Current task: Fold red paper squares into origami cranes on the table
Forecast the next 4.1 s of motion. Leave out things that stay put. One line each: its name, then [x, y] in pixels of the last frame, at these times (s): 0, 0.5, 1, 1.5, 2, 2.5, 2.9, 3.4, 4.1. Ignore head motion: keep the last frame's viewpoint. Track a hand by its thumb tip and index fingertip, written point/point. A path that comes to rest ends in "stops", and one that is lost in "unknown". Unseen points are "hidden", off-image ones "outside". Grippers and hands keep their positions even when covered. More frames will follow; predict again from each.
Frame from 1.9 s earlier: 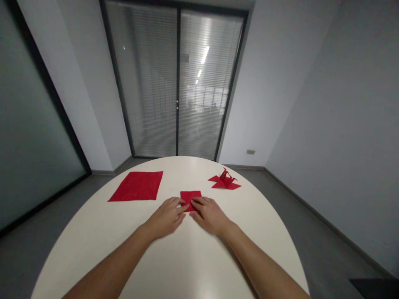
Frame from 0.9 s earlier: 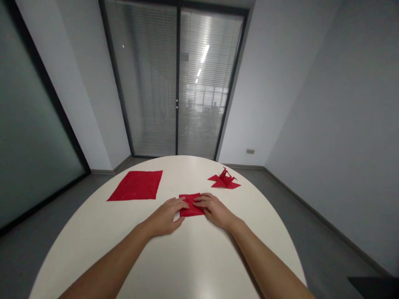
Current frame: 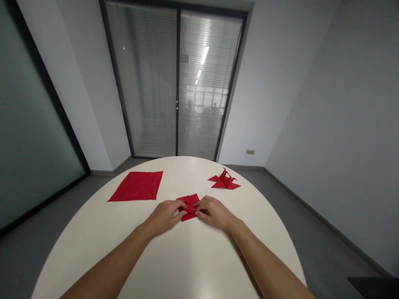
left hand: [185, 211]/[188, 210] [184, 205]/[187, 199] [182, 211]/[196, 207] [190, 219]/[197, 208] [192, 222]/[197, 209] [191, 218]/[193, 205] [188, 215]/[191, 203] [184, 213]/[191, 205] [183, 214]/[190, 203]
right hand: [196, 212]/[194, 215] [196, 210]/[191, 208] [201, 212]/[193, 212] [206, 212]/[199, 211] [208, 213]/[203, 216] [206, 213]/[203, 217] [199, 216]/[198, 219] [197, 220]/[188, 219] [198, 223]/[188, 223]

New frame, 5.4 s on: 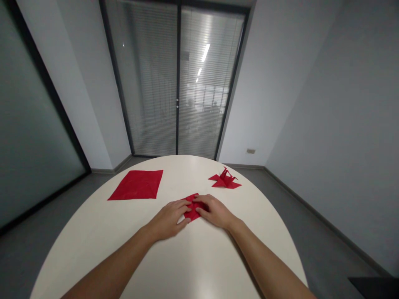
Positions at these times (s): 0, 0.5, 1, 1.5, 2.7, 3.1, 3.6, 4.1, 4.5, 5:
partly folded red paper: [192, 207] [193, 208] [192, 209] [192, 209] [193, 210] [193, 210] [195, 209] [198, 210] [200, 209] [202, 209]
left hand: [190, 219]/[195, 210] [188, 214]/[191, 194] [186, 208]/[189, 191] [183, 202]/[186, 197] [185, 205]/[189, 193] [183, 204]/[186, 189] [194, 209]/[191, 189] [188, 212]/[195, 201] [190, 215]/[197, 194] [192, 216]/[201, 203]
right hand: [198, 209]/[192, 200] [202, 208]/[196, 205] [206, 213]/[199, 213] [207, 207]/[205, 205] [199, 202]/[199, 200] [202, 201]/[199, 190] [205, 201]/[198, 198] [209, 198]/[201, 194] [211, 196]/[205, 195] [208, 194]/[207, 188]

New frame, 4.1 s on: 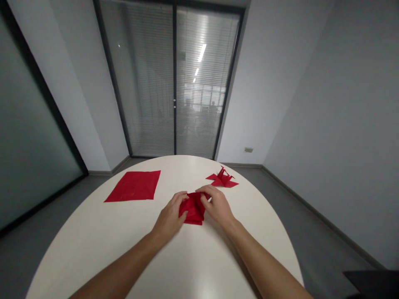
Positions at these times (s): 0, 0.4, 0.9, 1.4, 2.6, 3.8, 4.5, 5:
partly folded red paper: [193, 208] [195, 208] [197, 208] [197, 208] [197, 208] [191, 221] stops
left hand: [184, 211]/[190, 200] [185, 214]/[192, 193] [187, 215]/[197, 202] [189, 216]/[197, 210] [191, 221]/[198, 214] [183, 211]/[187, 213] [184, 209]/[185, 208] [185, 209]/[190, 208]
right hand: [204, 196]/[196, 193] [206, 195]/[200, 193] [203, 193]/[202, 187] [203, 191]/[198, 189] [200, 193]/[197, 196] [204, 213]/[195, 215] [196, 206]/[191, 212] [195, 208]/[193, 210]

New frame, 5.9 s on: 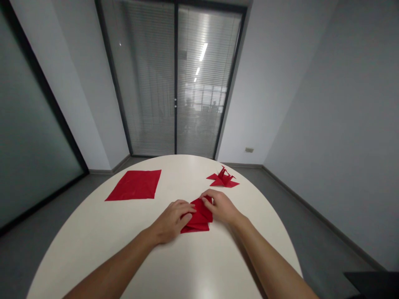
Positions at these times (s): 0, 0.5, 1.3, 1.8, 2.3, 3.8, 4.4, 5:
partly folded red paper: [198, 215] [198, 212] [198, 209] [196, 206] [196, 205] [194, 212] [193, 216] [197, 217]
left hand: [191, 215]/[197, 211] [193, 230]/[199, 216] [194, 220]/[200, 209] [191, 214]/[197, 209] [193, 219]/[198, 209] [182, 205]/[188, 198] [175, 206]/[181, 207] [181, 206]/[185, 206]
right hand: [204, 199]/[200, 201] [203, 212]/[197, 194] [203, 202]/[203, 181] [203, 203]/[202, 188] [201, 199]/[201, 197] [197, 208]/[190, 198] [195, 204]/[193, 204] [197, 202]/[193, 203]

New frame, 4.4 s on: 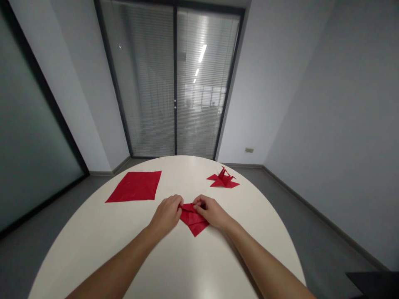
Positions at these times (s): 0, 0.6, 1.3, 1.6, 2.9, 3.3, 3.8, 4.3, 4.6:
partly folded red paper: [194, 218] [198, 218] [197, 219] [197, 218] [196, 217] [197, 216] [195, 216] [190, 212] [183, 200]
left hand: [176, 208]/[182, 209] [182, 208]/[185, 207] [184, 206]/[184, 210] [183, 205]/[184, 208] [185, 197]/[183, 199] [189, 202]/[188, 196] [190, 211]/[189, 203] [186, 207]/[184, 201] [180, 200]/[178, 200]
right hand: [195, 206]/[193, 206] [197, 203]/[194, 204] [198, 205]/[195, 208] [198, 204]/[195, 207] [195, 206]/[192, 202] [195, 210]/[191, 204] [196, 226]/[189, 203] [188, 236]/[184, 204] [183, 223]/[179, 207]

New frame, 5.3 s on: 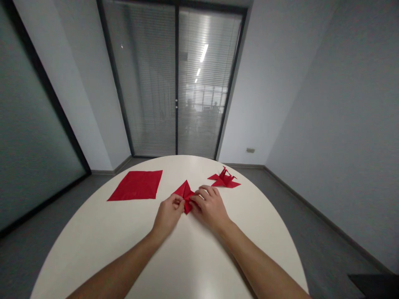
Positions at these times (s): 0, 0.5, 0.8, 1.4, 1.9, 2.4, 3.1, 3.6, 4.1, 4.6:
partly folded red paper: [186, 196] [186, 195] [185, 195] [191, 204] [190, 207] [188, 206] [187, 204] [188, 206] [190, 206] [190, 202]
left hand: [185, 201]/[184, 203] [186, 200]/[184, 204] [186, 199]/[184, 204] [181, 203]/[181, 203] [185, 208]/[189, 203] [185, 218]/[190, 203] [186, 221]/[189, 201] [179, 209]/[186, 208] stops
right hand: [192, 201]/[189, 200] [192, 205]/[191, 206] [191, 206]/[190, 209] [204, 197]/[198, 194] [196, 208]/[191, 201] [194, 224]/[188, 201] [193, 230]/[187, 204] [201, 222]/[188, 206] [200, 212]/[190, 206] [197, 202]/[191, 202]

